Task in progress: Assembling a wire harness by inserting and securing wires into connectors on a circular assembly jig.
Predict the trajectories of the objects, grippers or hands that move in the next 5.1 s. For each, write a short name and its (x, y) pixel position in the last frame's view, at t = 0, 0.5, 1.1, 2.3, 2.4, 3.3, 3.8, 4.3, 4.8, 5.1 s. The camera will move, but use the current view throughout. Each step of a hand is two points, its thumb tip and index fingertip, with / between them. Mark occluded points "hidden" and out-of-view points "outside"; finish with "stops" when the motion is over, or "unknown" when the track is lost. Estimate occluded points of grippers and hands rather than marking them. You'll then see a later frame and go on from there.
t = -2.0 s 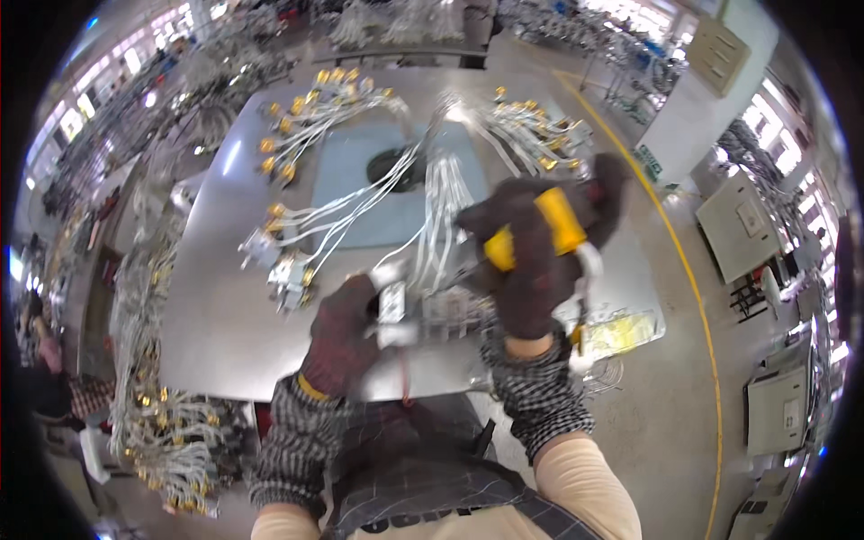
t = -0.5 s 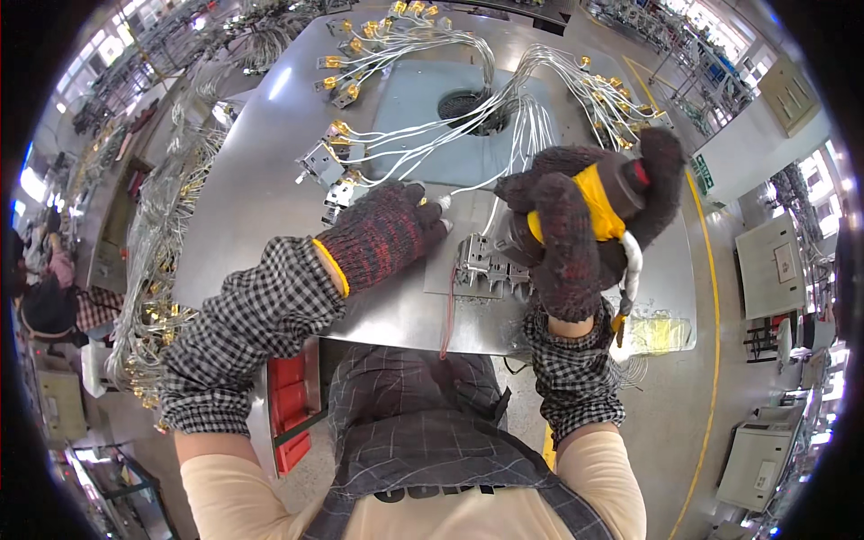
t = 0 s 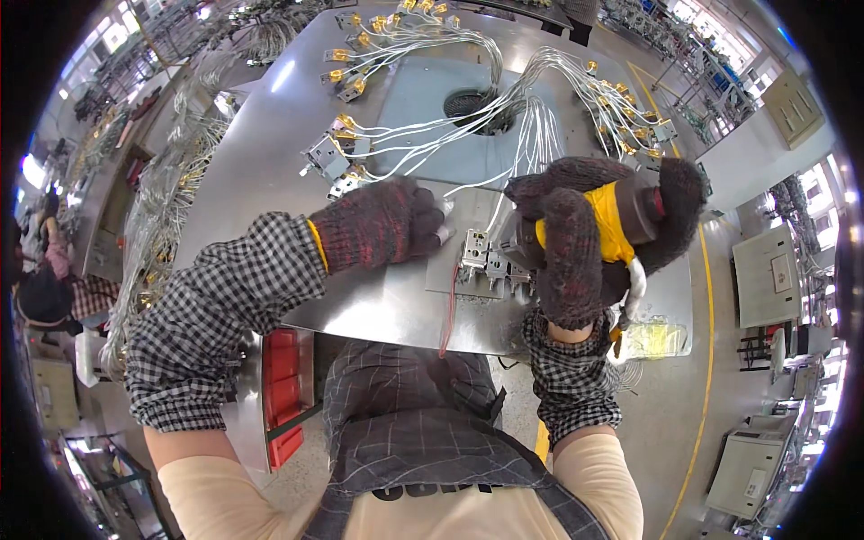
yellow-taped power screwdriver: (597, 223) (598, 216) (654, 221) (590, 218) (589, 218) (602, 215) (626, 211) (604, 220) (606, 214) (650, 209)
metal thermostat with white lead: hidden (450, 253) (528, 259) (474, 243) (474, 243) (474, 243) (474, 243) hidden hidden hidden
metal thermostat with white lead: (328, 158) (328, 158) (328, 158) (341, 182) (344, 182) (436, 246) (467, 240) (480, 246) (498, 272) (498, 272)
metal thermostat with white lead: hidden hidden hidden hidden hidden hidden hidden hidden (411, 220) (479, 245)
left hand: (434, 242)/(447, 230) (451, 288)/(475, 220) (525, 293)/(520, 220) (353, 197)/(339, 143) (354, 195)/(340, 140) (437, 280)/(438, 219) (483, 284)/(468, 218) (489, 297)/(475, 223) (427, 246)/(426, 192) (474, 282)/(481, 207)
right hand: (593, 209)/(697, 156) (565, 193)/(642, 132) (674, 196)/(669, 168) (555, 204)/(510, 181) (555, 203)/(510, 182) (588, 199)/(678, 148) (619, 181)/(709, 158) (597, 208)/(693, 154) (575, 197)/(646, 137) (645, 202)/(714, 153)

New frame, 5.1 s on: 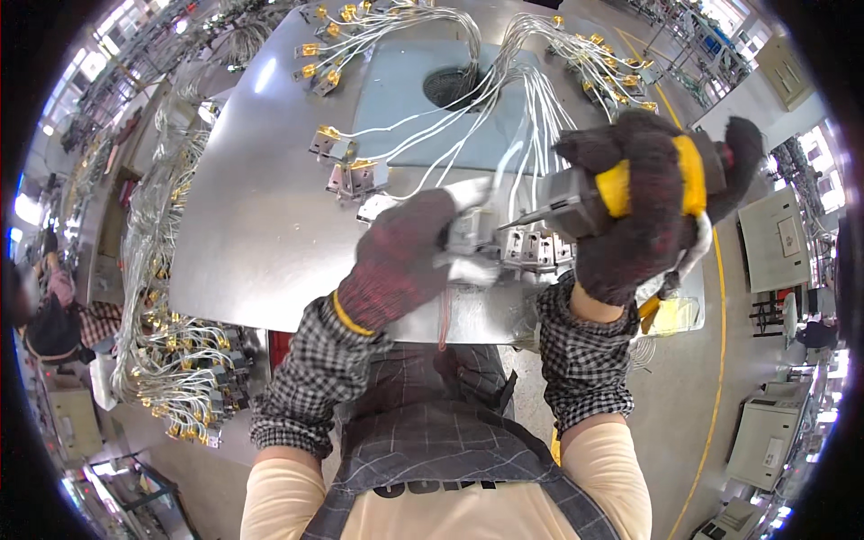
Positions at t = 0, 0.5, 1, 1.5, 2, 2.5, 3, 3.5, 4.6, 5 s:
yellow-taped power screwdriver: (645, 182) (606, 188) (589, 182) (587, 185) (584, 176) (598, 170) (665, 183) (607, 187) (514, 174) (629, 182)
metal thermostat with white lead: hidden hidden (386, 245) (367, 240) (375, 245) (422, 242) (490, 227) (470, 231) (492, 250) (502, 258)
metal thermostat with white lead: hidden hidden hidden hidden hidden (388, 201) (388, 201) (388, 201) (431, 222) (443, 229)
left hand: (467, 270)/(466, 192) (478, 268)/(463, 207) (392, 273)/(391, 212) (398, 269)/(385, 207) (389, 276)/(388, 213) (447, 274)/(426, 202) (500, 263)/(489, 203) (485, 266)/(472, 204) (376, 225)/(383, 180) (466, 264)/(462, 192)
right hand: (638, 175)/(714, 112) (588, 162)/(685, 108) (522, 164)/(651, 98) (556, 161)/(658, 95) (571, 152)/(662, 89) (601, 140)/(668, 83) (668, 148)/(666, 118) (629, 146)/(707, 122) (466, 170)/(531, 90) (577, 158)/(644, 101)

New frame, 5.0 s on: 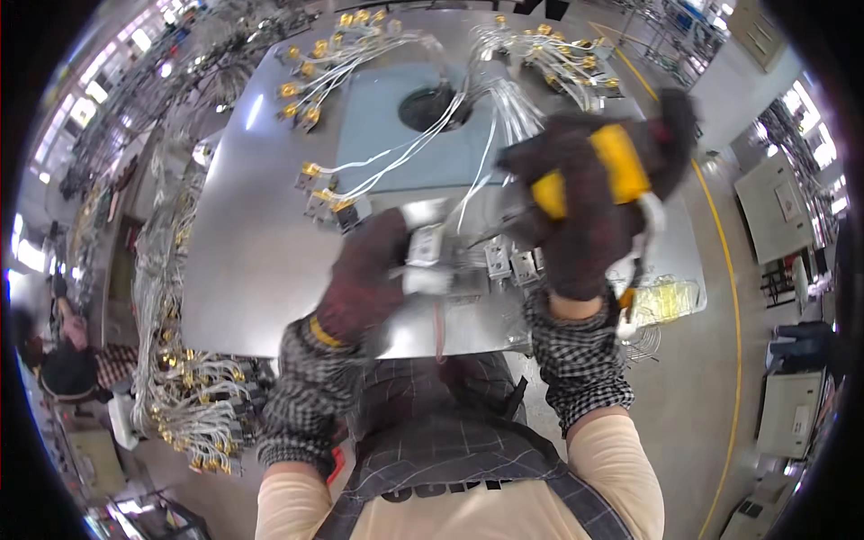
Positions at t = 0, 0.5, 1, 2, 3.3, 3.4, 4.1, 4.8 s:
yellow-taped power screwdriver: (591, 175) (569, 183) (557, 190) (602, 178) (597, 177) (586, 182) (571, 184) (558, 185)
metal thermostat with white lead: (427, 244) (455, 240) (451, 245) (451, 245) hidden hidden hidden hidden
metal thermostat with white lead: (351, 213) (351, 213) (384, 223) (449, 242) hidden hidden hidden hidden
metal thermostat with white lead: (321, 207) (321, 207) (321, 207) (321, 207) (388, 236) (377, 229) (444, 244) (454, 244)
metal thermostat with white lead: (315, 180) (315, 180) (315, 180) (315, 180) (315, 180) (315, 180) (347, 212) (382, 245)
left hand: (455, 276)/(445, 208) (476, 274)/(453, 217) (403, 264)/(403, 200) (462, 273)/(456, 203) (394, 258)/(392, 205) (398, 263)/(397, 197) (464, 276)/(452, 217) (399, 269)/(396, 212)
right hand: (535, 162)/(597, 93) (530, 162)/(636, 94) (535, 177)/(596, 96) (601, 153)/(679, 103) (559, 155)/(593, 117) (558, 153)/(578, 125) (562, 166)/(658, 105) (507, 199)/(481, 160)

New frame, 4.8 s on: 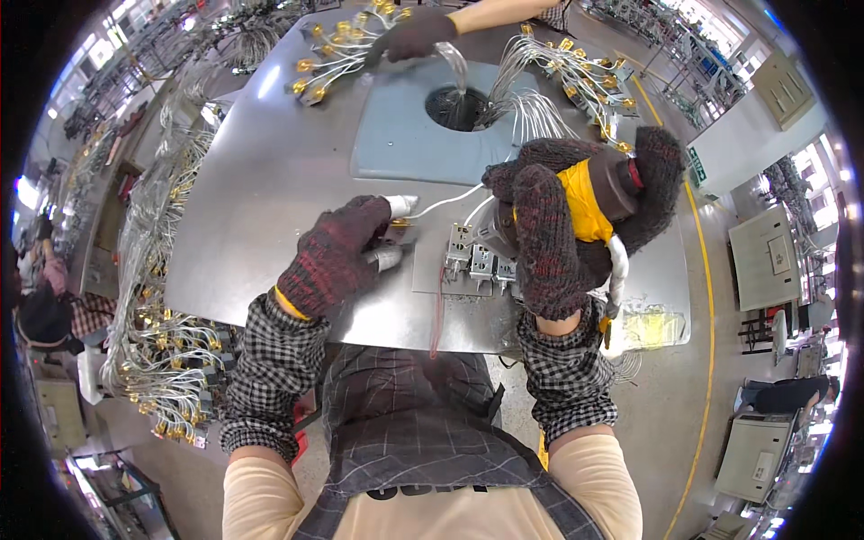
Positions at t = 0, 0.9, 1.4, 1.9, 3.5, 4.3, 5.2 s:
yellow-taped power screwdriver: (574, 202) (605, 208) (578, 207) (564, 196) (703, 382) (662, 268) (687, 250)
metal thermostat with white lead: (387, 234) (458, 246) (463, 243) (461, 237) hidden hidden hidden
bundle of wired thermostats: hidden hidden hidden hidden (619, 265) (139, 518) (189, 449)
left hand: (401, 260)/(407, 202) (462, 268)/(468, 209) (471, 281)/(467, 208) (470, 274)/(465, 187) (770, 229)/(713, 194) (108, 514)/(109, 501) (141, 475)/(141, 464)
right hand: (523, 207)/(502, 165) (568, 209)/(563, 158) (588, 182)/(641, 118) (530, 192)/(501, 166) (735, 377)/(739, 368) (718, 244)/(707, 236) (747, 267)/(741, 226)

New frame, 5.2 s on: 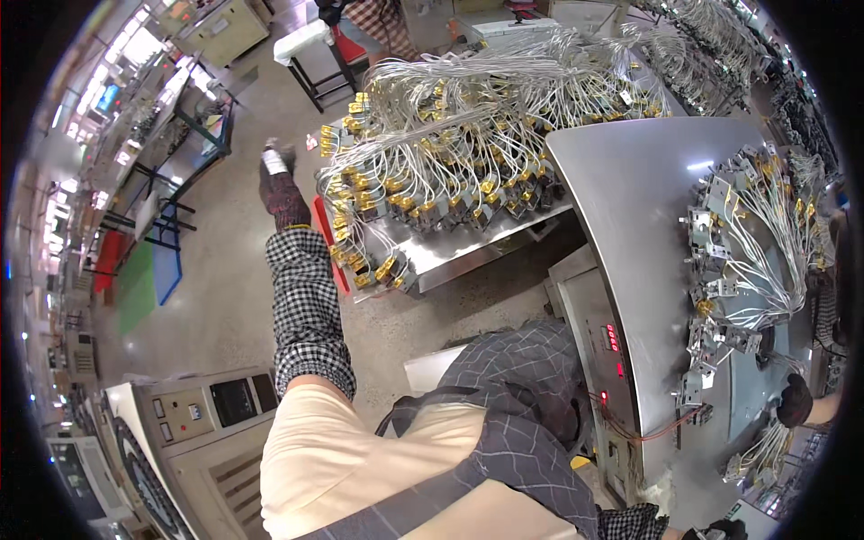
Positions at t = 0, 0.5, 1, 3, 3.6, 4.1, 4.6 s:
yellow-taped power screwdriver: outside outside (743, 492) (749, 534) (740, 473) (745, 466) (764, 470)
bundle of wired thermostats: (743, 263) (743, 263) (717, 288) (766, 309) stops
metal thermostat with white lead: hidden hidden hidden (721, 423) (722, 420) (716, 443) (716, 443)
metal thermostat with white lead: hidden hidden hidden hidden hidden (700, 375) (716, 403)
left hand: (267, 150)/(277, 143) (661, 254)/(674, 199) (763, 330)/(781, 278) (685, 442)/(724, 411) (683, 431)/(721, 398) (666, 375)/(687, 382) (689, 432)/(737, 385)

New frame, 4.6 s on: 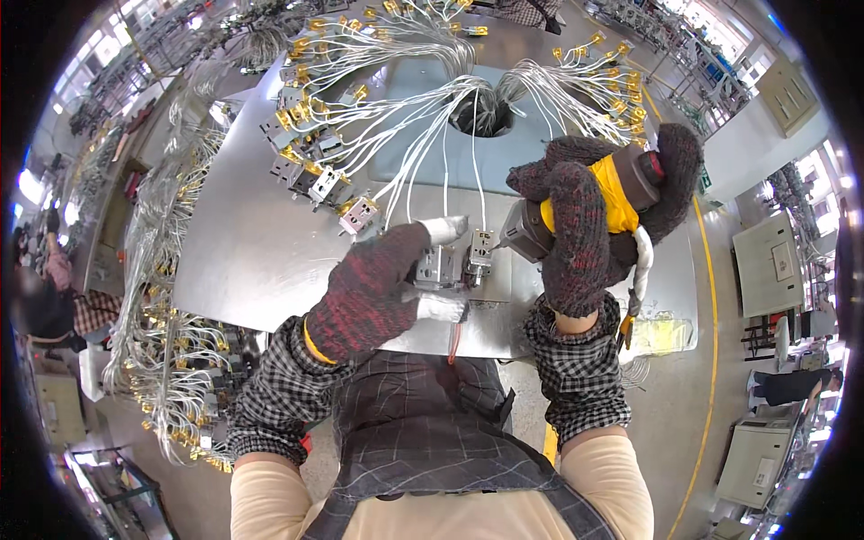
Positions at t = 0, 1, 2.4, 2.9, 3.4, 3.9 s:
yellow-taped power screwdriver: (597, 201) (599, 217) (601, 212) (589, 208) (576, 211) (592, 216)
metal thermostat with white lead: (435, 266) (480, 254) stops
metal thermostat with white lead: (358, 215) (358, 215) (358, 215) (395, 246) (431, 276) (393, 242)
left hand: (458, 311)/(446, 214) (473, 302)/(468, 230) (468, 280)/(478, 221) (366, 281)/(404, 235) (431, 302)/(455, 228) (420, 297)/(427, 206)
right hand: (619, 184)/(617, 126) (627, 195)/(661, 146) (556, 212)/(551, 166) (548, 184)/(591, 146) (518, 201)/(543, 165) (533, 218)/(513, 190)

